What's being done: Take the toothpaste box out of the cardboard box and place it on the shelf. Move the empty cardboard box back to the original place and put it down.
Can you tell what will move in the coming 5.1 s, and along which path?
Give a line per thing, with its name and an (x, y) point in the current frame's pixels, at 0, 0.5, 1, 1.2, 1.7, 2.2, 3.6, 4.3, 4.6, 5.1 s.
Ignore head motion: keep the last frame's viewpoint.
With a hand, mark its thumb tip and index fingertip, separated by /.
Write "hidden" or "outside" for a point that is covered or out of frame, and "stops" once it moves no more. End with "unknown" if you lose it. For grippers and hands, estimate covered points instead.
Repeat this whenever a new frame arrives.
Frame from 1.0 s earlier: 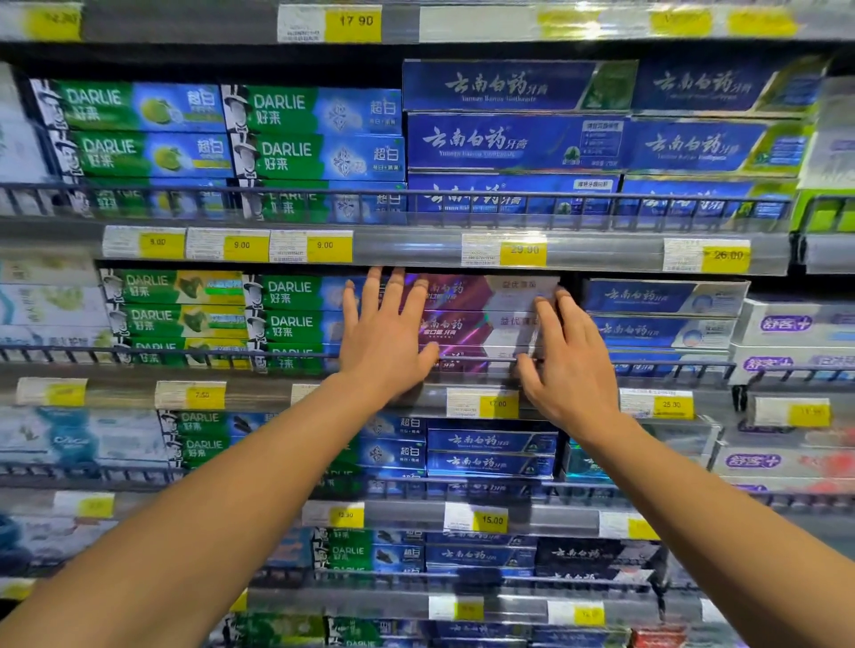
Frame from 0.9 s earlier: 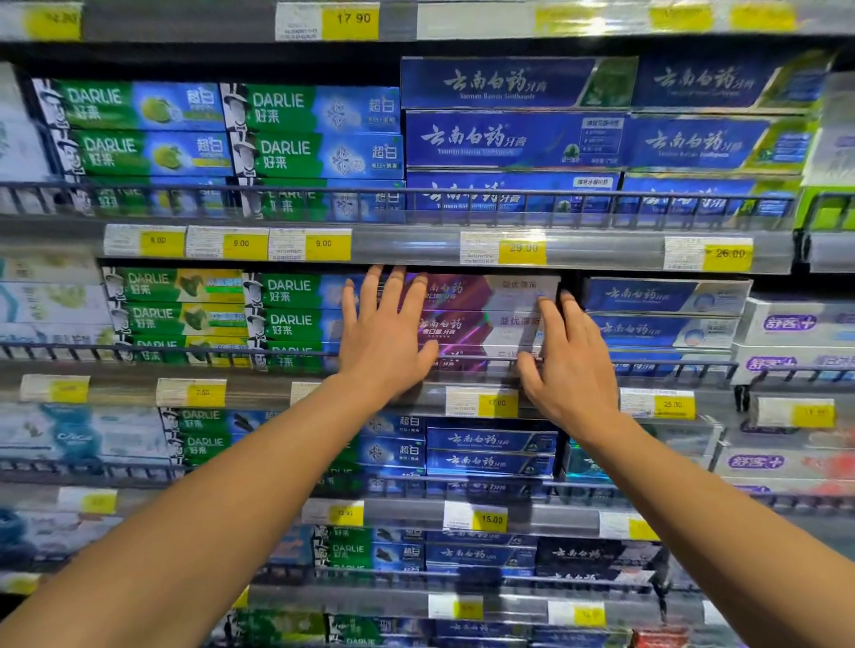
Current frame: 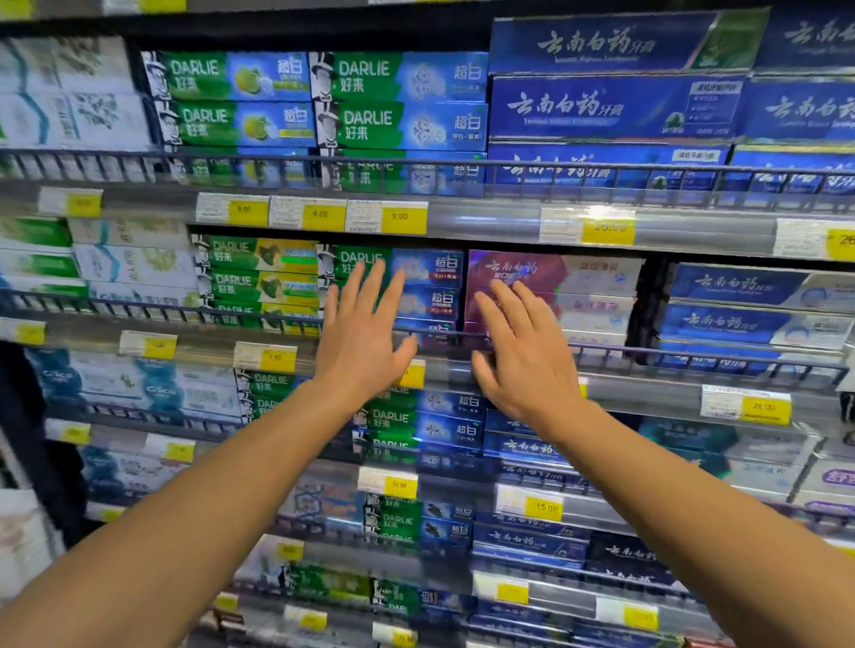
left hand: (415, 331)/(397, 267) (375, 335)/(363, 275) (370, 362)/(364, 302) (369, 369)/(364, 311) (363, 374)/(359, 317) (390, 518)/(388, 452) outside outside outside outside
right hand: (477, 352)/(487, 299) (422, 344)/(439, 291) (419, 369)/(430, 319) (420, 378)/(435, 329) (404, 374)/(426, 331) (416, 533)/(439, 476) outside outside outside outside

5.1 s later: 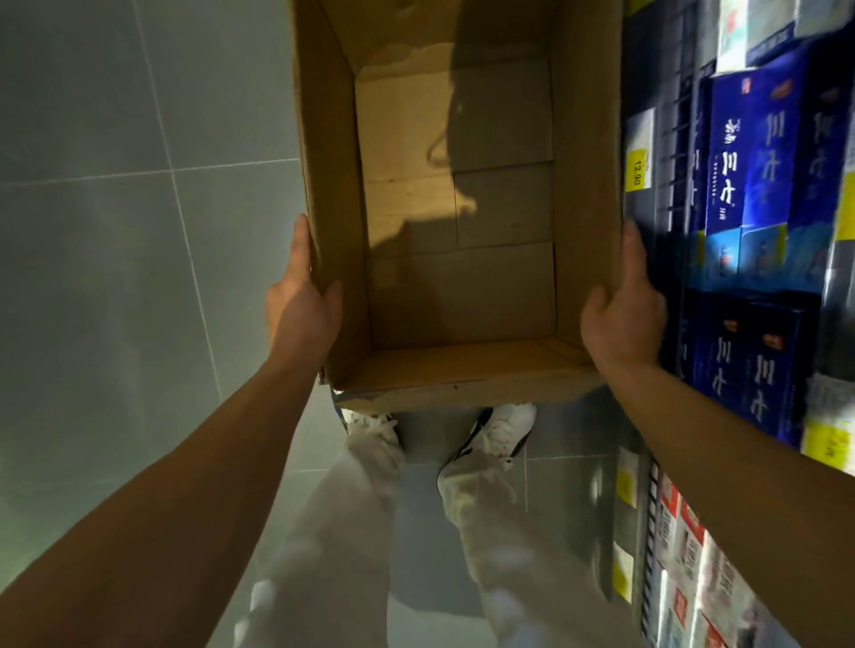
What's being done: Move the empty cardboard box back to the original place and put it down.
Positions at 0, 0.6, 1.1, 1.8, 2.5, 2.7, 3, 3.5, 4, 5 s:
open cardboard box: (457, 194) outside hidden hidden hidden hidden hidden hidden hidden hidden

